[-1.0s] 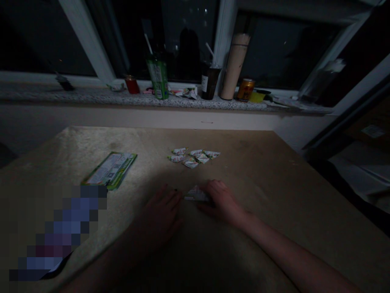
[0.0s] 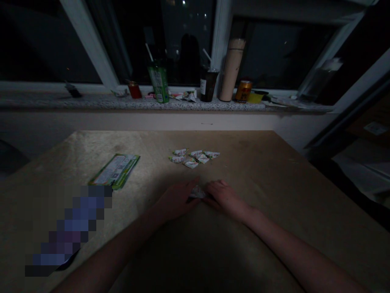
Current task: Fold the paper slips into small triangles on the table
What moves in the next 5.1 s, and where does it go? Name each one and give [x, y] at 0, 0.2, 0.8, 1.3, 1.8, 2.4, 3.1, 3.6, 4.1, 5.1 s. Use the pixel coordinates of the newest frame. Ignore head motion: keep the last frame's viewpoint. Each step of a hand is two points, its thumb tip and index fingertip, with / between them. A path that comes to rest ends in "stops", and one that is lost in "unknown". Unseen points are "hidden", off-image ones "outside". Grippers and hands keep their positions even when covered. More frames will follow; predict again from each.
folded printed paper slip: [197, 193] [199, 195] [202, 186] [199, 189] [197, 192] [197, 191] [197, 186] [198, 187] [201, 186] [197, 193]
left hand: [199, 200]/[200, 181] [200, 201]/[201, 188] [201, 196]/[206, 184] [198, 195]/[203, 180] [191, 192]/[200, 181] [188, 190]/[197, 181] [198, 192]/[199, 188] [195, 183]/[197, 194] [198, 185]/[201, 192] [195, 187]/[197, 191]
right hand: [203, 200]/[206, 197] [203, 200]/[207, 197] [201, 195]/[203, 193] [200, 192]/[197, 187] [205, 193]/[198, 185] [206, 188]/[199, 185] [204, 192]/[201, 191] [203, 194]/[208, 188] [196, 197]/[201, 199] [194, 201]/[197, 211]

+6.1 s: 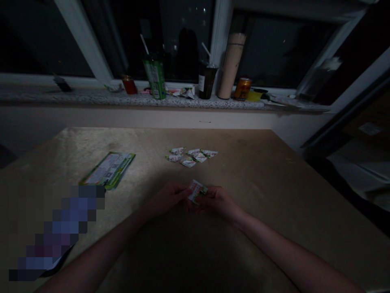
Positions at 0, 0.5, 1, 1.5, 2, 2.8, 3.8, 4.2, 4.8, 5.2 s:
left hand: [194, 191]/[193, 205] [194, 190]/[194, 205] [194, 193]/[193, 202] [198, 203]/[200, 194] [191, 210]/[196, 198] [190, 208]/[191, 196] [200, 234]/[206, 199] [198, 229]/[205, 198] [192, 227]/[203, 204] [190, 226]/[201, 209]
right hand: [196, 199]/[194, 202] [200, 187]/[204, 196] [200, 189]/[202, 194] [201, 192]/[198, 191] [200, 194]/[195, 190] [200, 201]/[193, 190] [203, 210]/[199, 187] [209, 207]/[196, 197] [209, 218]/[199, 202] [210, 217]/[199, 201]

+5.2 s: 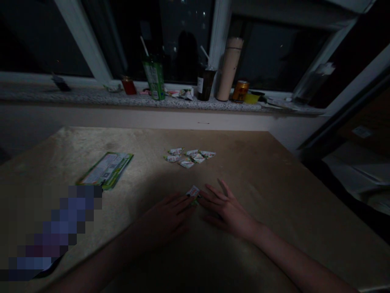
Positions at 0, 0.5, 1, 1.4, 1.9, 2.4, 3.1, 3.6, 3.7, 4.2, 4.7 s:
left hand: [188, 226]/[199, 209] [185, 212]/[194, 206] [187, 206]/[192, 199] [185, 203]/[190, 199] [187, 198]/[192, 196] [184, 192]/[185, 193] [185, 206]/[196, 195] [202, 236]/[196, 202] [201, 237]/[196, 202] [200, 234]/[195, 201] [198, 233]/[195, 197]
right hand: [207, 218]/[196, 201] [206, 218]/[197, 203] [201, 216]/[193, 202] [200, 212]/[193, 205] [196, 201]/[200, 199] [195, 193]/[198, 194] [197, 192]/[197, 192] [199, 193]/[197, 193] [198, 193]/[197, 193] [197, 194]/[196, 193] [200, 195]/[204, 195]

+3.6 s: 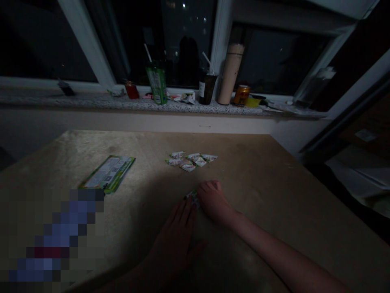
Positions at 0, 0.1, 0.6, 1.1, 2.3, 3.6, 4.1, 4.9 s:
left hand: [204, 241]/[197, 206] [203, 242]/[198, 206] [202, 239]/[196, 205] [200, 238]/[197, 201] [202, 234]/[196, 201] [193, 227]/[189, 202] [191, 233]/[185, 203] [185, 228]/[182, 203]
right hand: [200, 197]/[199, 197] [200, 197]/[199, 197] [199, 198]/[198, 196] [202, 199]/[206, 199] [202, 201]/[209, 199] [197, 200]/[202, 200] [192, 201]/[200, 199] [192, 201]/[201, 198]

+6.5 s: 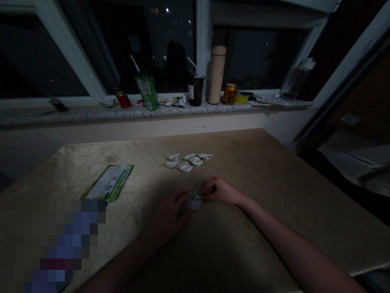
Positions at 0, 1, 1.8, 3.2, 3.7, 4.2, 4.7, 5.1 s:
left hand: [190, 210]/[192, 199] [199, 197]/[202, 196] [204, 201]/[199, 199] [189, 199]/[190, 195] [188, 208]/[190, 209] [192, 212]/[195, 207] [190, 215]/[194, 205] [194, 215]/[195, 207]
right hand: [200, 200]/[202, 198] [205, 186]/[205, 187] [205, 181]/[206, 184] [199, 198]/[200, 199] [199, 198]/[202, 199] [200, 200]/[197, 201] [199, 212]/[195, 205] [197, 211]/[196, 205]

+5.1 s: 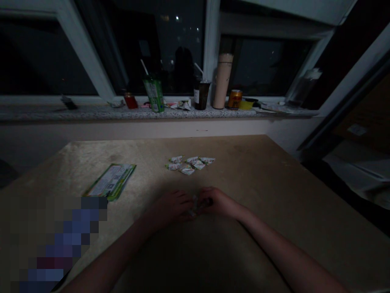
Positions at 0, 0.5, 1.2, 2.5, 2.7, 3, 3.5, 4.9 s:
left hand: [193, 219]/[195, 211] [194, 215]/[196, 209] [189, 213]/[190, 206] [188, 204]/[185, 205] [188, 205]/[186, 204] [188, 204]/[188, 201] [209, 247]/[201, 215] [207, 233]/[197, 208]
right hand: [197, 215]/[196, 209] [197, 216]/[196, 210] [195, 209]/[195, 211] [194, 199]/[199, 198] [194, 199]/[198, 199] [194, 198]/[198, 199] [194, 199]/[198, 199] [201, 201]/[205, 202]

